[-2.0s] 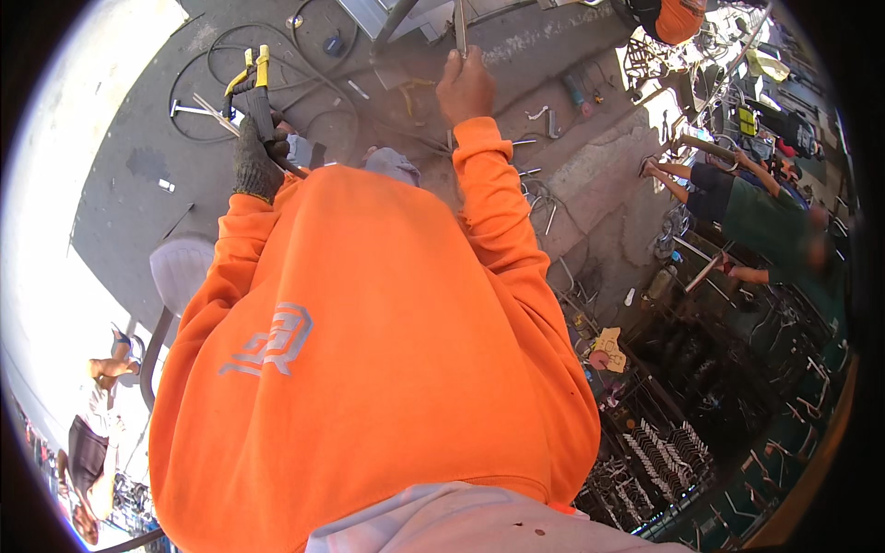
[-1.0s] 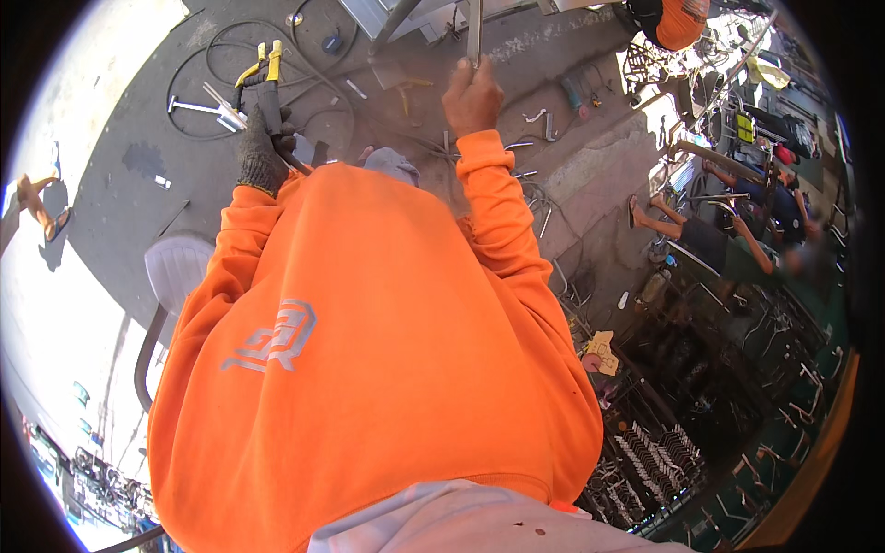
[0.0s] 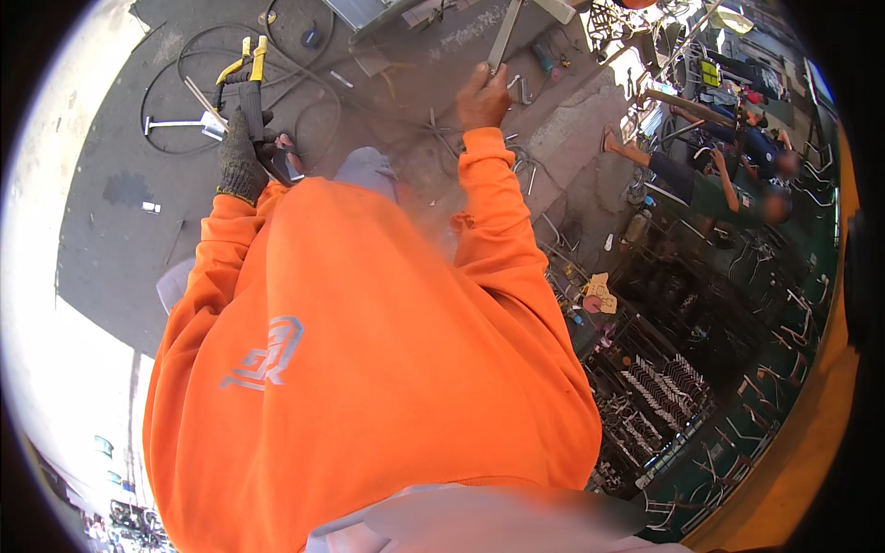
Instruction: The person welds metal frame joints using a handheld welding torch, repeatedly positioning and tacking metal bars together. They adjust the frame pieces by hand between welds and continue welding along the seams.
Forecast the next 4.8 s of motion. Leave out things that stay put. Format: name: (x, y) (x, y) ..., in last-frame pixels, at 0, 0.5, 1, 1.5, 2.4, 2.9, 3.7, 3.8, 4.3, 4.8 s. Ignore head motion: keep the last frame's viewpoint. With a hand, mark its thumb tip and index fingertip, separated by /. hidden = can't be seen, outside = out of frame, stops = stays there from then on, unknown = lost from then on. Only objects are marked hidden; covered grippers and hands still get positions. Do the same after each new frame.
yellow and black welding electrode holder: (252, 80) (235, 90) (244, 100) (236, 110) (238, 105) (220, 99) (223, 102) (218, 102) (223, 86) (219, 89)
metal chipping hammer: (503, 39) (486, 36) (486, 25) (475, 19) (513, 18) (476, 30) (438, 43) (432, 36) (432, 38) (435, 47)
spare welding rods: (205, 102) (194, 116) (205, 125) (201, 137) (201, 130) (176, 133) (167, 132) (163, 131) (164, 109) (161, 115)
left hand: (242, 110)/(264, 113) (230, 121)/(249, 120) (237, 128)/(265, 131) (233, 136)/(257, 134) (235, 134)/(258, 133) (213, 128)/(229, 127) (214, 138)/(228, 139) (203, 138)/(223, 137) (198, 123)/(218, 123) (202, 129)/(216, 126)
right hand: (474, 64)/(478, 70) (467, 65)/(472, 69) (503, 49)/(514, 43) (507, 42)/(518, 36) (519, 45)/(530, 48) (456, 46)/(450, 50) (417, 40)/(396, 39) (408, 36)/(386, 38) (401, 37)/(380, 39) (402, 33)/(380, 41)

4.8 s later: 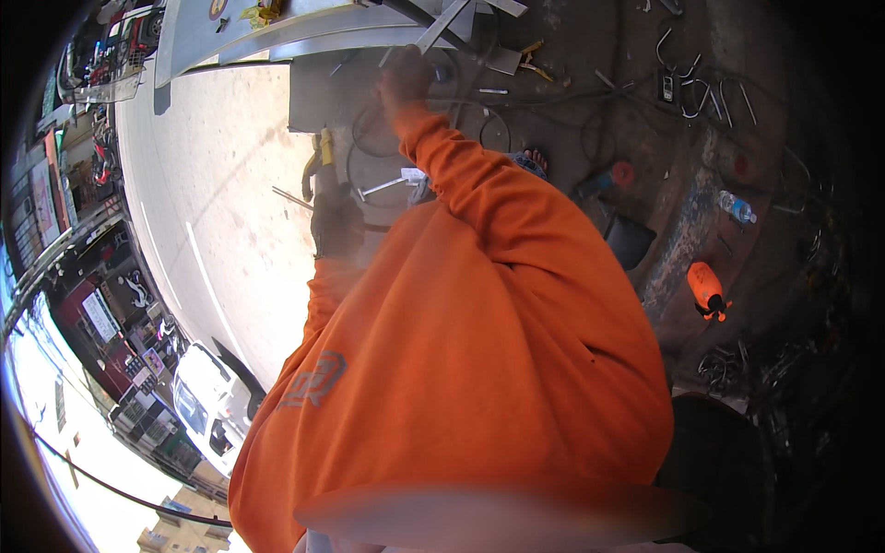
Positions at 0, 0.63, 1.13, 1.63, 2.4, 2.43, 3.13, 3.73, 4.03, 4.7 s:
yellow and black welding electrode holder: (326, 165) (326, 171) (321, 177) (332, 172) (319, 156) (320, 157) (327, 141) (324, 135) (324, 146) (319, 156)
metal chipping hammer: (436, 30) (428, 33) (411, 54) (431, 33) (428, 30) (430, 32) (426, 17) (433, 24) (436, 1) outside
spare welding rods: (293, 198) (294, 206) (291, 210) (301, 204) (292, 178) (293, 178) (298, 160) (297, 155) (297, 167) (299, 187)
left hand: (329, 192)/(344, 186) (321, 197)/(341, 190) (324, 204)/(338, 198) (330, 201)/(342, 195) (316, 174)/(329, 170) (317, 175)/(330, 171) (319, 160)/(338, 158) (317, 152)/(340, 151) (317, 165)/(336, 162) (324, 172)/(335, 167)
right hand: (398, 47)/(387, 66) (398, 47)/(381, 66) (384, 62)/(371, 72) (390, 77)/(413, 54) (423, 68)/(432, 30) (425, 65)/(433, 27) (423, 30)/outside (434, 50)/(439, 17) (434, 30)/outside outside

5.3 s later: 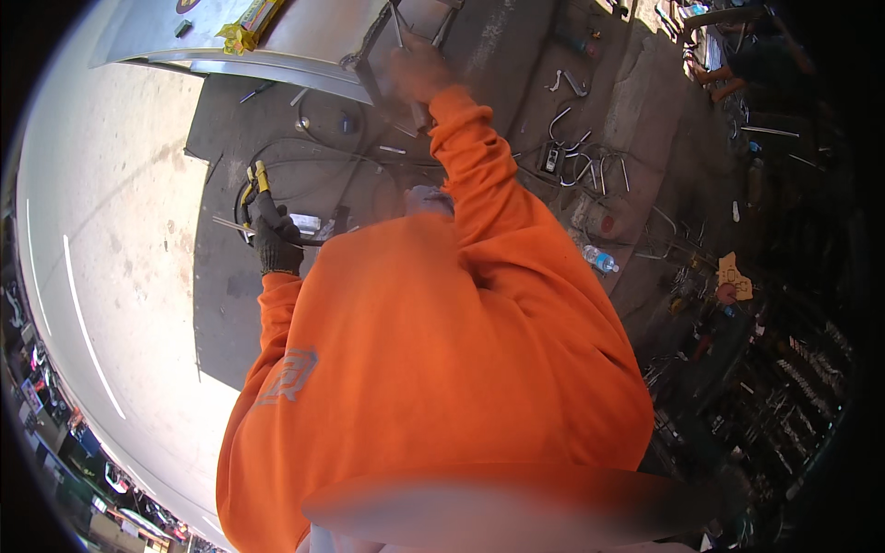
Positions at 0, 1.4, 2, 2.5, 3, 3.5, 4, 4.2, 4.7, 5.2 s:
yellow and black welding electrode holder: (261, 194) (262, 196) (267, 194) (273, 200) (331, 208) (326, 196) (315, 207) (322, 211) (309, 216) (337, 198)
metal chipping hammer: (400, 30) (486, 11) (509, 31) (484, 19) (514, 38) (491, 25) (519, 22) (531, 19) (467, 44) (448, 32)
spare welding rods: (235, 225) (237, 230) (237, 227) (245, 232) (303, 230) (294, 221) (283, 231) (288, 232) (275, 235) (302, 215)
left hand: (259, 215)/(276, 204) (264, 215)/(279, 211) (265, 217)/(281, 211) (273, 222)/(287, 218) (323, 229)/(335, 227) (312, 225)/(330, 219) (304, 231)/(317, 228) (308, 234)/(323, 231) (293, 237)/(312, 235) (328, 216)/(339, 217)
right hand: (392, 49)/(405, 25) (495, 15)/(491, 7) (512, 57)/(518, 31) (491, 34)/(494, 13) (515, 61)/(525, 43) (494, 46)/(499, 22) (523, 48)/(534, 33) (514, 37)/(521, 36) (444, 62)/(451, 53) (443, 60)/(446, 51)

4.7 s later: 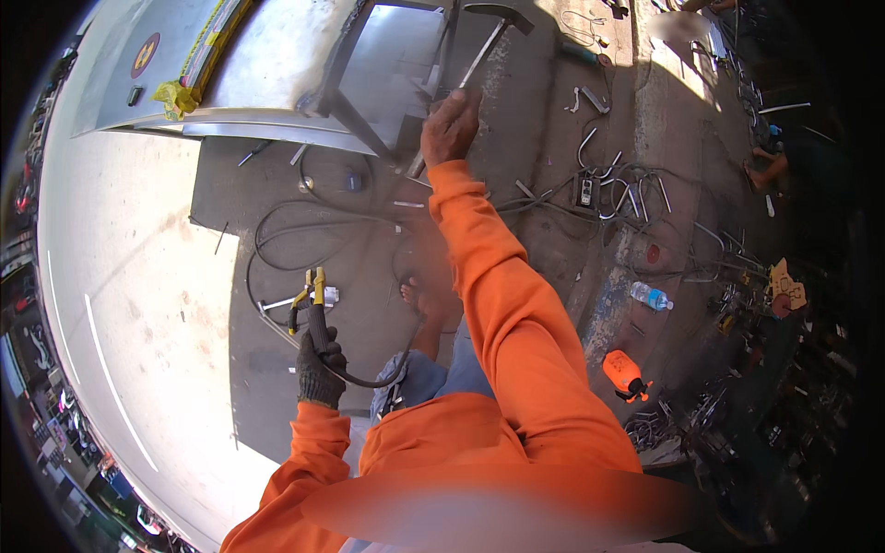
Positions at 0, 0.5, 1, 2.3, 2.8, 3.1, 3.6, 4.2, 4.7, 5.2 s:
yellow and black welding electrode holder: (317, 304) (344, 283) (390, 268) (570, 270) (675, 156) (607, 80) (502, 63) (467, 97) (426, 112) (416, 116)
metal chipping hammer: (474, 66) (448, 54) (525, 208) hidden hidden hidden hidden hidden hidden hidden
spare welding rods: (279, 330) (304, 309) (346, 285) (546, 269) hidden hidden hidden hidden hidden hidden
left hand: (301, 331)/(323, 326) (336, 308)/(349, 307) (387, 300)/(389, 292) (508, 314)/(491, 272) (262, 67)/(239, 79) (248, 86)/(238, 99) (252, 69)/(246, 89) (193, 52)/(193, 46) (216, 49)/(217, 31) (237, 41)/(238, 24)
right hand: (449, 94)/(457, 81) (447, 92)/(450, 80) (514, 232)/(524, 218) (537, 301)/(502, 292) (644, 218)/(646, 179) (600, 146)/(601, 101) (478, 166)/(526, 53) (413, 198)/(488, 88) (362, 208)/(452, 104) (353, 205)/(440, 109)

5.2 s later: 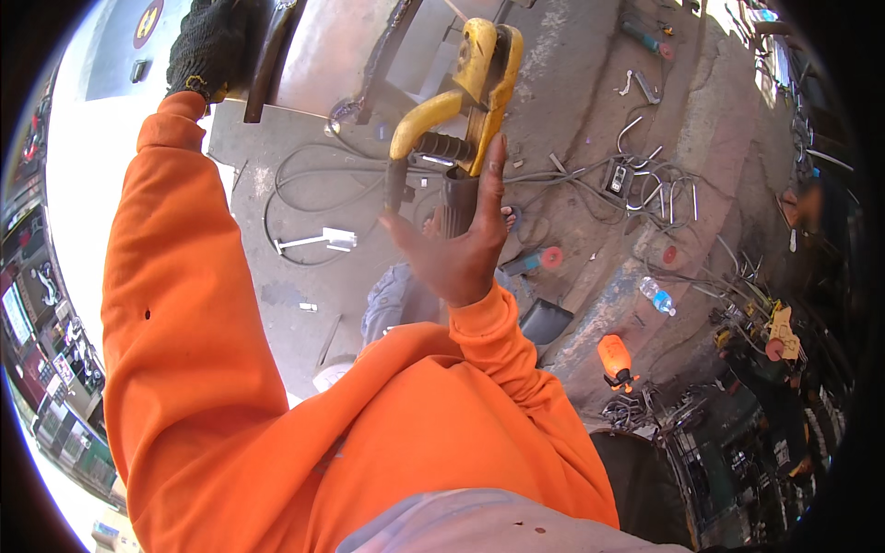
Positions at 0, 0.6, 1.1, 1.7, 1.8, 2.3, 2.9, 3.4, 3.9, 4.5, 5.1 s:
left hand: (261, 9)/outside outside outside outside outside (251, 8)/outside (247, 1)/outside unknown

